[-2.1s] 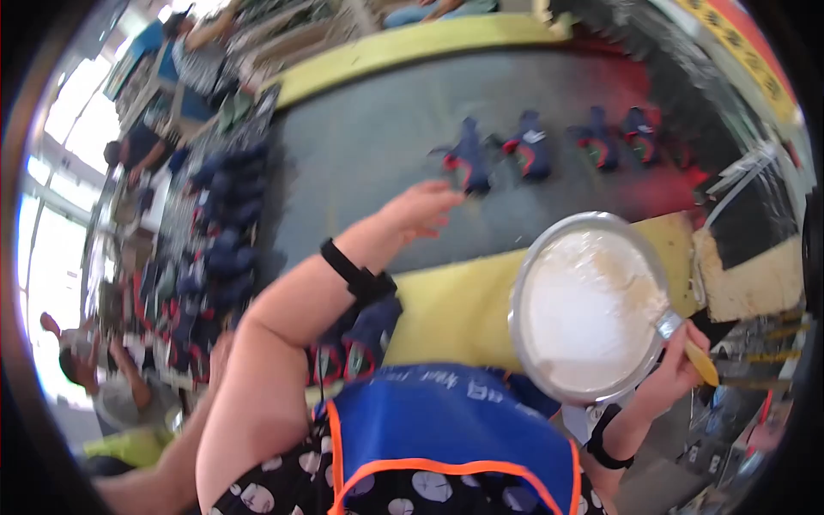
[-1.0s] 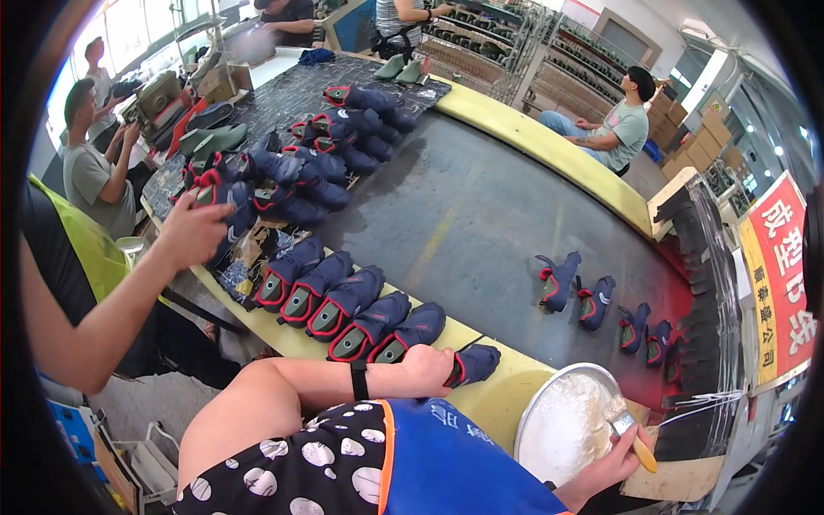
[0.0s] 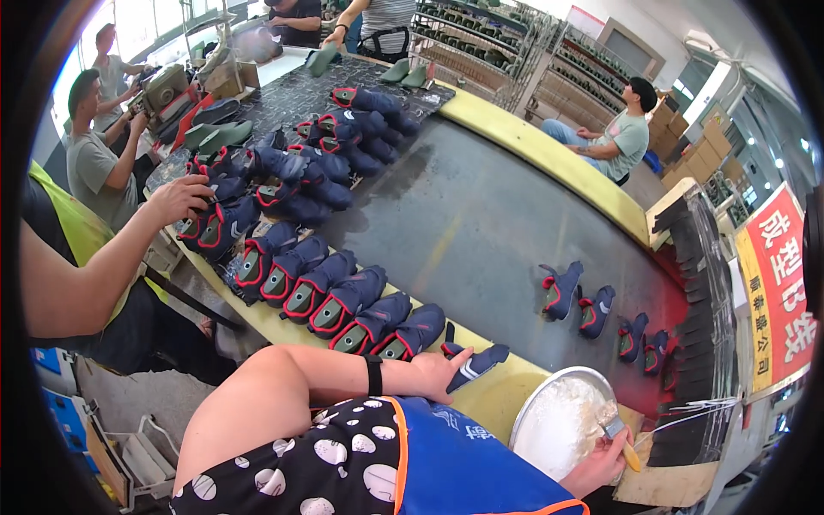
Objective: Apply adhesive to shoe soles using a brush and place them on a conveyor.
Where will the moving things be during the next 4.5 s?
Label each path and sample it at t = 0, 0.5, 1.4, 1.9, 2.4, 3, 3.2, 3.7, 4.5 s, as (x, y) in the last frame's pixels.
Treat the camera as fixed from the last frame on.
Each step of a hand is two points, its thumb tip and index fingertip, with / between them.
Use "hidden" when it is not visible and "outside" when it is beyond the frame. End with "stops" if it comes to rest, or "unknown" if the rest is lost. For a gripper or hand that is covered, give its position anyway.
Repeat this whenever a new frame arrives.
yellow-handled glue brush: (621, 439) (621, 475) (614, 451) (612, 450) (609, 445) (604, 445) (603, 459) (579, 446) (560, 452)
navy shoe with red trim: (474, 364) (473, 368) (470, 368) (470, 368) (468, 369) (466, 369) (515, 338) (518, 395) (533, 411)
left hand: (449, 402)/(470, 347) (445, 402)/(471, 349) (443, 400)/(469, 346) (440, 398)/(470, 351) (441, 401)/(468, 353) (470, 374)/(467, 369) (489, 341)/(512, 341) (495, 398)/(509, 373) (523, 410)/(529, 396)
right hand: (626, 434)/(627, 426) (617, 476)/(626, 467) (623, 452)/(618, 443) (617, 449)/(612, 438) (610, 444)/(608, 434) (612, 448)/(610, 439) (615, 460)/(612, 450) (572, 441)/(579, 442) (558, 450)/(565, 441)

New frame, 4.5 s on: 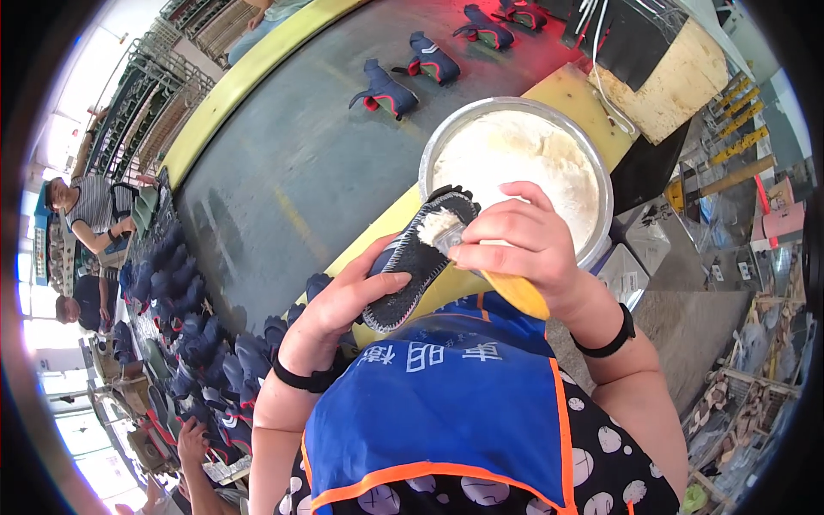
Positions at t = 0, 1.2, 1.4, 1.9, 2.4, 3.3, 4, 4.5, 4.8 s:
yellow-handled glue brush: (483, 263) (483, 187) (463, 227) (472, 213) (486, 157) (638, 169) (530, 135) (547, 149) (558, 158)
navy shoe with red trim: (415, 260) (399, 266) (388, 250) (393, 246) (396, 254) (346, 128) (364, 111) stops
left hand: (405, 275)/(412, 240) (381, 306)/(378, 246) (379, 293)/(362, 236) (383, 292)/(364, 229) (379, 295)/(371, 225) (378, 158)/(366, 150) (249, 398)/(216, 393) (274, 419)/(222, 397) (265, 416)/(216, 401)
right hand: (480, 261)/(465, 252) (456, 184)/(471, 187) (438, 219)/(451, 224) (446, 209)/(459, 208) (464, 163)/(476, 166) (638, 161)/(638, 165) (518, 126)/(531, 111) (542, 133)/(543, 133) (541, 146)/(544, 143)

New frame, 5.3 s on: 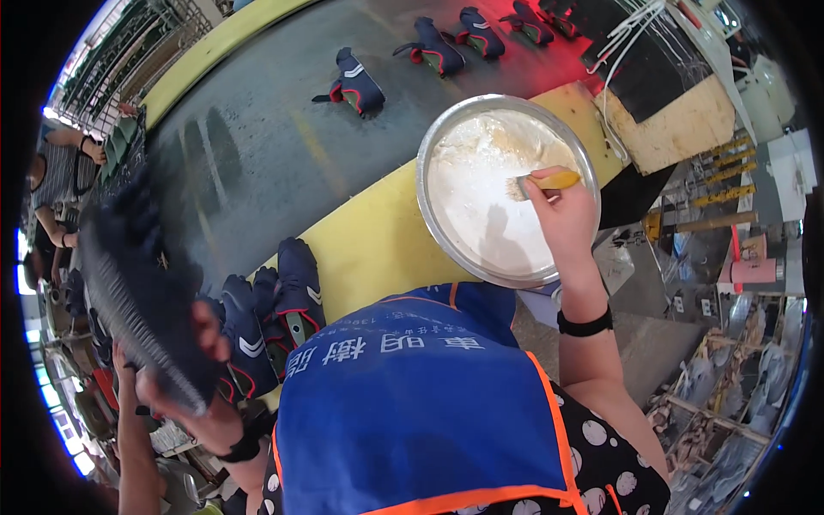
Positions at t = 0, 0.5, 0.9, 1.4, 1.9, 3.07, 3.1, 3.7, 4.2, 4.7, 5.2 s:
yellow-handled glue brush: (541, 184) (571, 188) (500, 262) (522, 206) (526, 199) (612, 198) (613, 200) (605, 175) (566, 158) (607, 192) (598, 176)
navy shoe with red trim: (144, 296) (409, 242) (420, 247) (413, 259) (405, 248) (317, 122) (318, 116) (359, 83) stops
navy shoe with red trim: hidden hidden hidden hidden hidden hidden hidden hidden hidden (187, 182) (371, 226)
left hand: (138, 376)/(175, 290) (387, 250)/(406, 222) (415, 249)/(425, 227) (396, 265)/(413, 240) (391, 270)/(395, 215) (329, 125)/(302, 124) (329, 118)/(300, 116) (299, 162)/(283, 150) (147, 293)/(150, 294) (159, 192)/(165, 190) (359, 206)/(350, 211)
right hand: (527, 184)/(536, 178) (559, 187)/(567, 180) (496, 266)/(489, 253) (506, 203)/(516, 198) (507, 189)/(519, 201) (602, 190)/(606, 191) (606, 191)/(610, 193) (600, 162)/(609, 168) (569, 137)/(577, 138) (609, 186)/(609, 183) (600, 161)/(617, 143)

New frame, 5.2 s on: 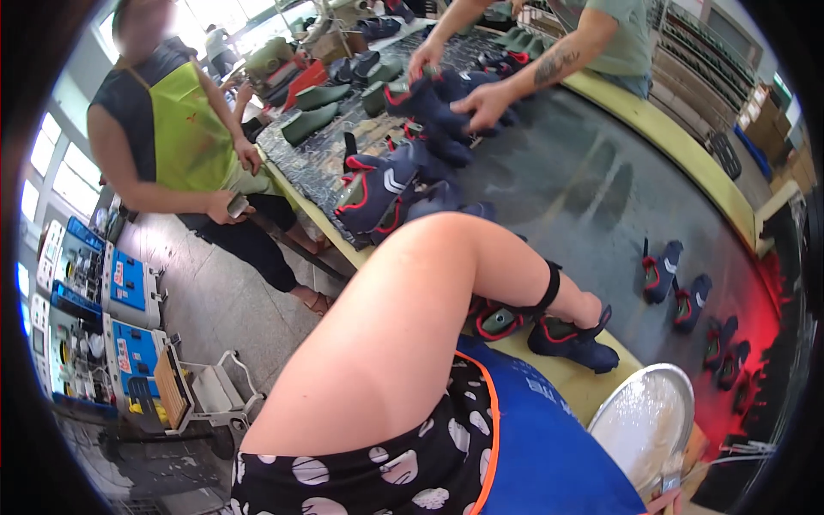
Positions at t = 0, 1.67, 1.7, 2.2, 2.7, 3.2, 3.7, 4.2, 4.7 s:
yellow-handled glue brush: (671, 489) (696, 471) (695, 474) (658, 475) (639, 450) (638, 470) (643, 457) (664, 445) (642, 446)
navy shoe with red trim: (573, 344) (574, 332) (574, 332) (589, 333) (606, 355) (615, 409) (615, 404) (626, 396) (639, 387)
left hand: (593, 332)/(583, 324) (397, 328)/(391, 322) (405, 327)/(398, 322) (546, 350)/(591, 315) (593, 347)/(603, 325) (605, 400)/(616, 384) (605, 389)/(607, 385) (599, 390)/(623, 366) (610, 389)/(635, 354)
right hand: (683, 484)/(693, 488) (705, 468)/(706, 466) (703, 470)/(704, 468) (665, 466)/(671, 466) (633, 442)/(638, 447) (639, 463)/(652, 458) (639, 446)/(654, 443) (666, 429)/(667, 437) (650, 431)/(643, 441)

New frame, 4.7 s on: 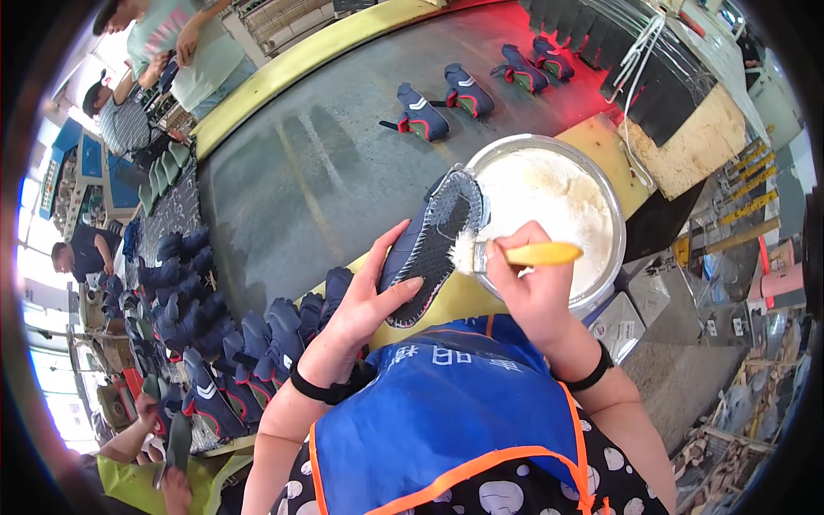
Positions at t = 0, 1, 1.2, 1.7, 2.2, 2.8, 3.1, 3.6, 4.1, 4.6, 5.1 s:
yellow-handled glue brush: (512, 255) (638, 213) (627, 193) (609, 163) (656, 171) (629, 154) (613, 151) (640, 178) (631, 203) (589, 220) (595, 210)
navy shoe with red trim: (431, 247) (367, 150) (392, 132) stops
navy shoe with red trim: hidden hidden hidden hidden hidden hidden hidden hidden (199, 221) (404, 264) (401, 263)
left hand: (420, 282)/(410, 227) (385, 169)/(357, 148) (409, 177)/(389, 164) outside outside outside (176, 243)/(173, 245) (174, 314)/(162, 316) (180, 236)/(165, 233) (401, 259)/(394, 275) (397, 269)/(394, 254)
right hand: (495, 242)/(506, 252) (635, 209)/(637, 209) (629, 188)/(629, 189) (619, 148)/(622, 131) (683, 172)/(680, 166) (638, 134)/(629, 129) (617, 138)/(613, 139) (645, 162)/(639, 158) (636, 192)/(631, 193) (579, 217)/(585, 214) (576, 211)/(585, 204)

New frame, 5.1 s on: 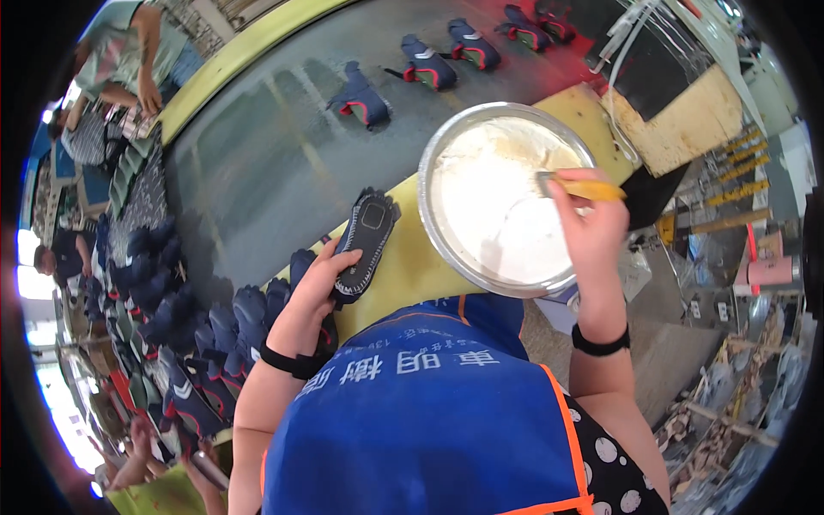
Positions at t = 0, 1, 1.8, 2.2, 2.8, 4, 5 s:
yellow-handled glue brush: (575, 188) (499, 222) (520, 198) (492, 226) (602, 176) (610, 172) (623, 170)
navy shoe with red trim: (364, 243) (409, 257) (400, 256) (400, 239) (331, 181) (321, 111) (350, 110)
left hand: (359, 250)/(357, 233) (390, 260)/(407, 237) (382, 285)/(387, 230) (388, 269)/(381, 214) (324, 184)/(328, 175) (331, 129)/(318, 134) (346, 86)/(330, 75)
right hand: (554, 188)/(564, 181) (496, 229)/(485, 209) (492, 191)/(503, 200) (468, 220)/(482, 232) (581, 169)/(590, 158) (612, 161)/(611, 160) (619, 155)/(624, 165)

